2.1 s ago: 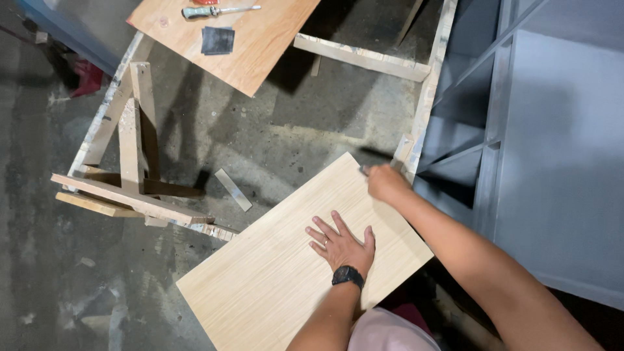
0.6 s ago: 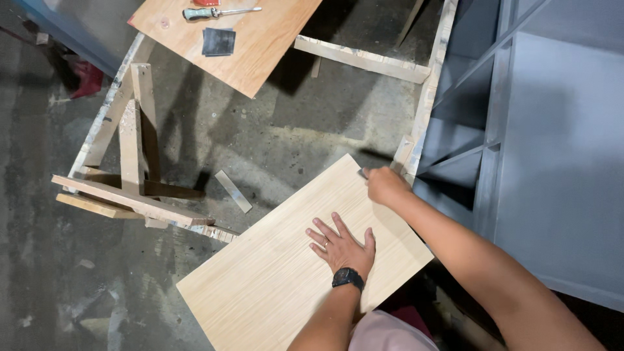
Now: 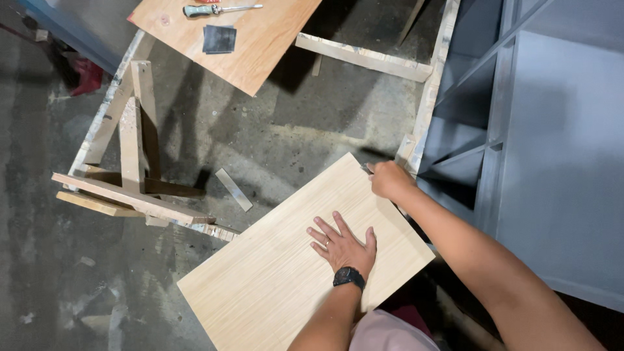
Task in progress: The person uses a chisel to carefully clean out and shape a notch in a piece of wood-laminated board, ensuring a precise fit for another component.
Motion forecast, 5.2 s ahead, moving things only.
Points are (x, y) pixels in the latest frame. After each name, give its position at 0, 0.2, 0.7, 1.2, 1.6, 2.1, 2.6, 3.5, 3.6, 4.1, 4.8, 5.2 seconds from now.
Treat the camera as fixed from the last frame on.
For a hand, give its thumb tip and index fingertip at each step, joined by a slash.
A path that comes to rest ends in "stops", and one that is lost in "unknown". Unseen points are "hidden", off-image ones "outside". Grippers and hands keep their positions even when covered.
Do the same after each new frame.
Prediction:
green-handled chisel: (372, 173) (372, 172) (375, 175) (398, 209) (401, 213) (400, 212) (385, 185) (396, 180) (395, 178) (395, 175) (393, 172) (394, 180)
left hand: (372, 237)/(335, 220) (372, 238)/(335, 221) (372, 238)/(335, 221) (372, 237)/(334, 220) (371, 242)/(334, 222) (347, 226)/(327, 205) (350, 227)/(327, 204) stops
right hand: (371, 185)/(377, 184) (373, 187)/(378, 186) (374, 186)/(380, 183) (378, 201)/(383, 196) (384, 204)/(388, 198) (381, 198)/(388, 192) (379, 191)/(374, 182) (371, 179)/(368, 175) (369, 176)/(367, 174) (368, 174)/(368, 174) (367, 176)/(373, 180) (367, 178)/(371, 181)

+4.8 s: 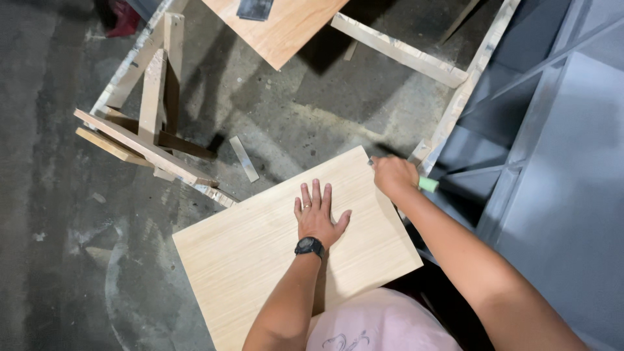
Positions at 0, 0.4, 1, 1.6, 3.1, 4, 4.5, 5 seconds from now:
right hand: (375, 172)/(381, 178) (375, 174)/(379, 179) (375, 170)/(380, 175) (375, 168)/(378, 172) (373, 161)/(378, 167) (371, 162)/(370, 162) stops

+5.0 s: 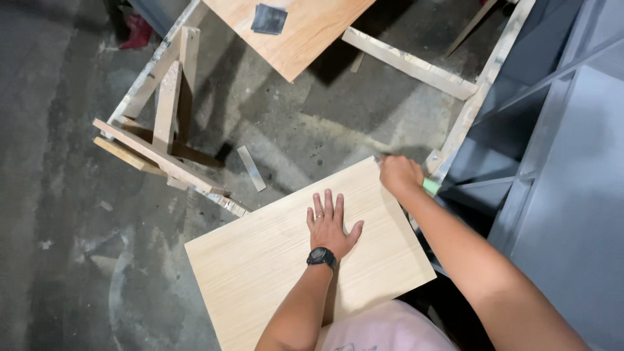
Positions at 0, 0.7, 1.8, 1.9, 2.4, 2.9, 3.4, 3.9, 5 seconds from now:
green-handled chisel: (408, 174) (406, 173) (406, 170) (405, 174) (406, 171) (404, 173) (414, 184) (392, 204) (392, 202)
left hand: (362, 228)/(341, 199) (362, 229)/(341, 199) (362, 228)/(341, 199) (362, 228)/(341, 199) (363, 228)/(341, 199) (362, 228)/(341, 200) (362, 228)/(341, 199) (382, 167)/(367, 159) (320, 244)/(310, 226)
right hand: (384, 166)/(384, 169) (380, 166)/(381, 168) (381, 164)/(384, 169) (380, 164)/(383, 169) (382, 166)/(380, 165) (379, 165)/(379, 165) (387, 185)/(397, 177) (379, 209)/(390, 191) (383, 206)/(390, 186)

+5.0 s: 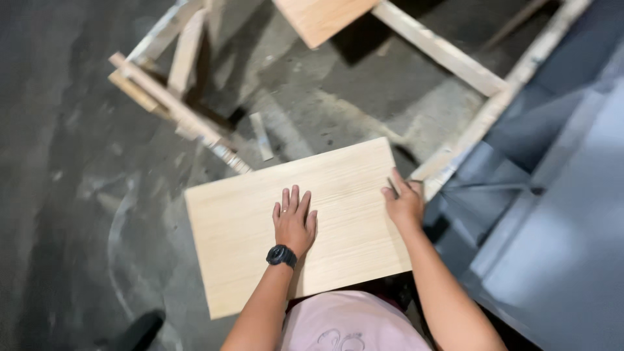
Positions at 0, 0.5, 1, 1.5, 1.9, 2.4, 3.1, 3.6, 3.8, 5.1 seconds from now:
light wood-laminated board: (299, 225) (305, 227) (312, 231) (363, 239) (361, 241) (355, 243) (347, 243) stops
green-handled chisel: (395, 189) (388, 186) (404, 180) (450, 180) (407, 192) (309, 188) (306, 182) stops
left hand: (315, 218)/(309, 198) (227, 268)/(204, 265) (207, 268)/(223, 278) (265, 287)/(273, 291) (265, 286)/(272, 290) (262, 256)/(254, 260) (263, 239)/(250, 241) stops
right hand: (385, 192)/(396, 173) (385, 189)/(396, 168) (391, 184)/(406, 171) (439, 185)/(453, 176) (401, 178)/(401, 166) (289, 208)/(284, 204) stops

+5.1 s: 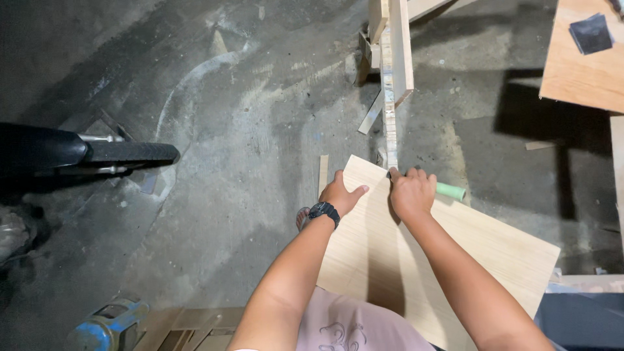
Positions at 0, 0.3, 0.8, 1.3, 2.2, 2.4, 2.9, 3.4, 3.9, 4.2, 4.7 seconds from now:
green-handled chisel: (427, 185) (422, 182) (424, 183) (421, 180) (420, 182) (419, 180) stops

